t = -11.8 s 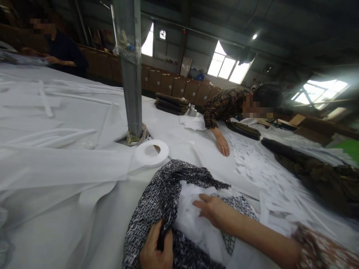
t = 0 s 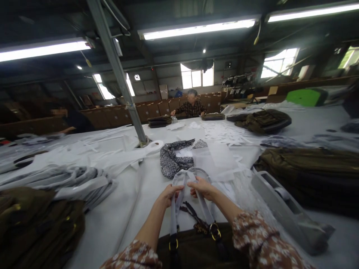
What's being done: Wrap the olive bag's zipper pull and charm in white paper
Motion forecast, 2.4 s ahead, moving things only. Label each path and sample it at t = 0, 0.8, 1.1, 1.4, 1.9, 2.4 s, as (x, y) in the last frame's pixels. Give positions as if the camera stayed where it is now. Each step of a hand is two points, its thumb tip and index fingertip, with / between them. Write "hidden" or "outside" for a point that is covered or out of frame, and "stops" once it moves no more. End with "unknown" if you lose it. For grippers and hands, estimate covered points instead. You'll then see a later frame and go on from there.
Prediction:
olive bag with leopard charm: (196, 250) (225, 242) (239, 253) (240, 255) (247, 260) (246, 249)
left hand: (186, 185)/(182, 188) (168, 186)/(170, 186) (170, 186)/(167, 192) (171, 182)/(174, 176) (197, 178)/(192, 189) (185, 172)/(180, 182)
right hand: (189, 182)/(190, 180) (208, 183)/(206, 168) (203, 192)/(204, 189) (205, 188)/(203, 187) (208, 187)/(207, 183) (213, 177)/(212, 178)

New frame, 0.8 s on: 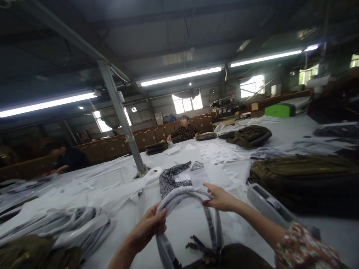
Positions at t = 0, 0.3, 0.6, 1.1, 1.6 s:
olive bag with leopard charm: (224, 260) (236, 267) (237, 268) outside (242, 262)
left hand: (167, 210)/(169, 210) (169, 210)/(167, 217) (170, 205)/(173, 200) (190, 198)/(189, 210) (181, 195)/(179, 206)
right hand: (204, 203)/(201, 188) (199, 211)/(200, 209) (201, 208)/(199, 207) (203, 206)/(202, 202) (209, 196)/(209, 198)

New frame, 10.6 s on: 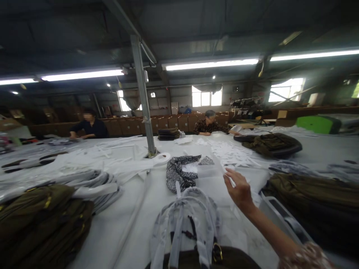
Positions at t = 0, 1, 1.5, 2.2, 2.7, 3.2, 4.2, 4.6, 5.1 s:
white wrapping paper sheet: (220, 196) outside outside outside outside outside outside outside outside
right hand: (226, 177)/(225, 174) outside/(202, 261) outside outside outside outside outside outside unknown

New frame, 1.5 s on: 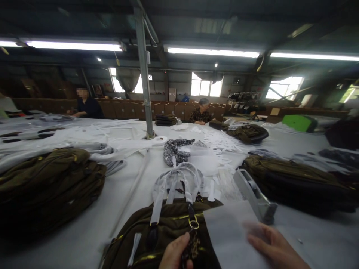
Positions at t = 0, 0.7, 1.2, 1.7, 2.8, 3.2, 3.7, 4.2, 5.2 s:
white wrapping paper sheet: (233, 235) (202, 252) (195, 255) (193, 261) (197, 254) (193, 258) (202, 268) outside (191, 256)
left hand: (193, 228)/(195, 240) (199, 234)/(201, 241) (204, 253)/(200, 255) (181, 238)/(173, 228) (204, 236)/(209, 240) (209, 229)/(206, 235) (205, 233)/(203, 236) (203, 238)/(202, 240) (196, 258)/(193, 249)
right hand: (249, 232)/(242, 227) (211, 247)/(205, 257) (206, 244)/(200, 252) (201, 246)/(196, 239) (213, 241)/(206, 242) (209, 253)/(199, 250) unknown

